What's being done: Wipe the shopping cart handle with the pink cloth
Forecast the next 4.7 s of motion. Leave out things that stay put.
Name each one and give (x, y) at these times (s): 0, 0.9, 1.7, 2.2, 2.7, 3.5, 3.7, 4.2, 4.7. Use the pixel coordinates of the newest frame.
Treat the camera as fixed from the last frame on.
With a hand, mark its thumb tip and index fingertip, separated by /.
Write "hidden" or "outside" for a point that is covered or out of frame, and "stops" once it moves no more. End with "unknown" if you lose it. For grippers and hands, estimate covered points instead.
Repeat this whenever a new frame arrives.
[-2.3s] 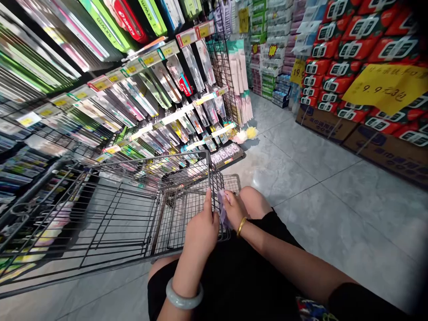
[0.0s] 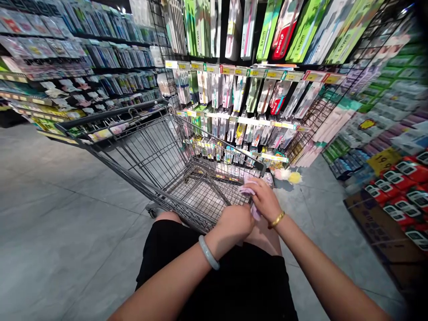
pink cloth: (250, 191) (250, 187) (251, 187) (246, 190) (245, 197) (252, 200) (250, 195) (259, 206) (258, 202)
left hand: (251, 215)/(247, 211) (252, 214)/(245, 213) (244, 217)/(236, 223) (241, 218)/(234, 224) (239, 224)/(234, 226) (244, 223)/(240, 224) (242, 223)/(239, 225) (242, 224)/(239, 225) (254, 254)/(239, 228)
right hand: (254, 190)/(244, 185) (242, 184)/(242, 184) (244, 184)/(244, 185) (241, 186)/(242, 187) (241, 198)/(239, 197) (253, 202)/(250, 199) (251, 198)/(249, 195) (263, 208)/(261, 202) unknown

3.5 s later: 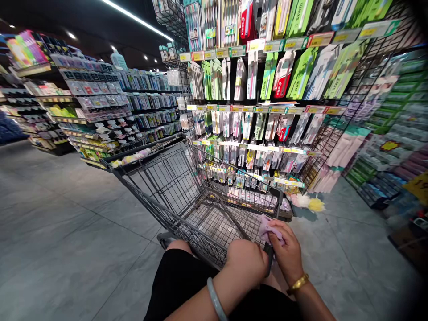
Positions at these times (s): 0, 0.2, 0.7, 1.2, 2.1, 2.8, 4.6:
pink cloth: (269, 229) (266, 224) (276, 236) (275, 233) (273, 226) (269, 210) (272, 254)
dark wire shopping cart: (194, 202) (193, 202) (193, 201) (195, 199) (194, 192) stops
left hand: (261, 255)/(258, 258) (259, 256)/(257, 258) (260, 257)/(256, 259) (276, 296)/(257, 262) (271, 273)/(254, 256) (248, 239)/(229, 235) (252, 229)/(231, 228)
right hand: (270, 232)/(266, 229) (267, 227)/(264, 224) (281, 239)/(279, 232) unknown

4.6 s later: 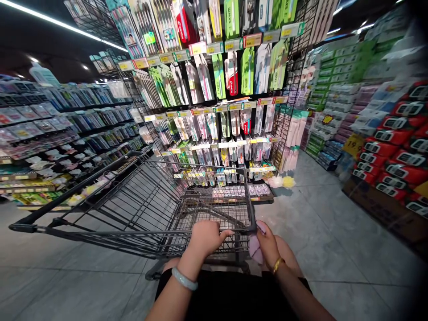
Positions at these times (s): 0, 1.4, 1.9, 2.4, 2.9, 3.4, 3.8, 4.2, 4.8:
pink cloth: (256, 244) (233, 191) (236, 245) (244, 232) (219, 232) (237, 227) (246, 226) (243, 225) (248, 224)
dark wire shopping cart: (167, 210) (159, 212) (161, 212) (164, 204) (170, 207) (170, 212) (172, 217) (180, 220) (198, 220)
left hand: (233, 229)/(215, 234) (215, 242)/(202, 248) (219, 230)/(206, 243) (197, 216)/(194, 226) (188, 219)/(177, 228) (157, 224)/(152, 232) (169, 229)/(161, 236) (186, 228)/(173, 238) (206, 227)/(192, 234)
right hand: (255, 226)/(254, 220) (234, 193)/(233, 192) (237, 245)/(232, 243) (242, 222)/(239, 220) (218, 216)/(216, 216) (237, 215)/(234, 213) (245, 213)/(241, 212) (240, 211)/(240, 210) (244, 210)/(246, 210)

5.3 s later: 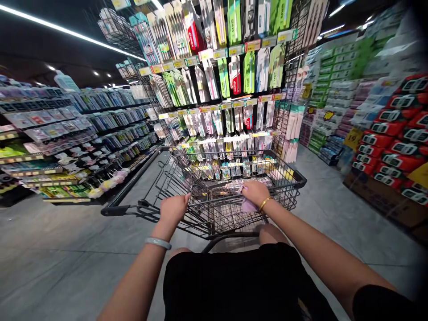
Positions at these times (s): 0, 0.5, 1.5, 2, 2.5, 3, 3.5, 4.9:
pink cloth: (247, 202) (206, 214) (212, 214) (218, 209) (209, 210) (212, 212) (201, 212) (241, 195)
dark wire shopping cart: (217, 193) (231, 190) (232, 195) (232, 196) (232, 196) (229, 198) (224, 194) (207, 192)
left hand: (192, 194)/(185, 206) (194, 201)/(191, 208) (193, 205)/(193, 211) (194, 205)/(192, 213) (193, 206)/(191, 213) (193, 206)/(191, 215) (193, 208)/(191, 215) (227, 198)/(216, 204)
right hand: (244, 188)/(246, 190) (200, 200)/(203, 200) (209, 214)/(211, 213) (217, 206)/(215, 208) (209, 206)/(205, 205) (209, 206)/(208, 205) (209, 213)/(203, 208) (251, 197)/(244, 192)

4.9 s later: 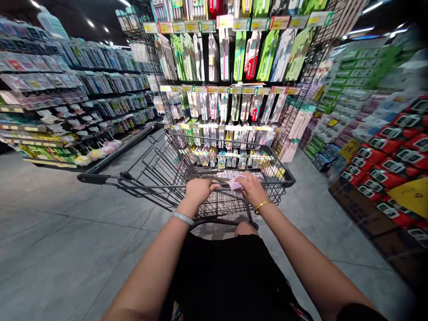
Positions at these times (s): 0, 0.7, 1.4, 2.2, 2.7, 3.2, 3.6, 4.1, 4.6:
pink cloth: (235, 185) (240, 189) (240, 196) (224, 205) (219, 206) (218, 210) (231, 186) (225, 205) (227, 207)
dark wire shopping cart: (202, 177) (184, 180) (171, 186) (180, 185) (180, 185) (179, 185) (177, 182) (177, 183) (181, 185)
left hand: (221, 185)/(209, 190) (193, 190)/(179, 196) (214, 193)/(206, 198) (211, 197)/(205, 202) (208, 202)/(204, 204) (209, 201)/(205, 204) stops
right hand: (245, 188)/(239, 182) (251, 193)/(243, 186) (239, 195)/(234, 189) (226, 197)/(224, 197) (218, 200)/(219, 202) (222, 196)/(212, 193) (233, 194)/(225, 191) (228, 206)/(223, 197) (233, 210)/(224, 199)

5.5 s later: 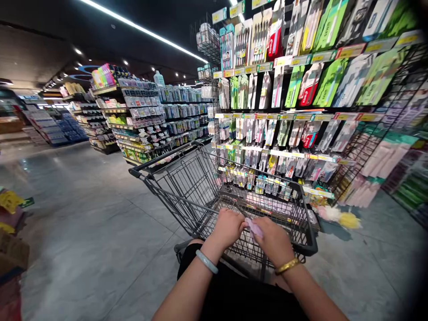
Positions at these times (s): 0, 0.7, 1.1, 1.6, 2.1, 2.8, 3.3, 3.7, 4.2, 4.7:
pink cloth: (254, 228) (270, 244) (283, 229) (273, 236) (283, 228) (289, 208) (281, 214) (269, 220) (256, 214) (248, 227)
dark wire shopping cart: (222, 202) (221, 201) (215, 198) (216, 194) (214, 198) (218, 193) (216, 195) (215, 192) (211, 191) (210, 191)
left hand: (248, 225)/(241, 227) (234, 220)/(229, 222) (270, 250)/(265, 236) (261, 248)/(256, 248) (261, 250)/(257, 251) (264, 245)/(260, 247) (260, 241)/(255, 242) (244, 235)/(240, 237) (263, 247)/(249, 234) (251, 243)/(238, 243)
right hand: (259, 230)/(255, 224) (278, 246)/(267, 233) (287, 220)/(279, 211) (272, 238)/(269, 236) (286, 234)/(279, 228) (289, 209)/(286, 207) (284, 217)/(279, 215) (270, 224)/(265, 221) (261, 216)/(256, 213) (256, 225)/(250, 220)

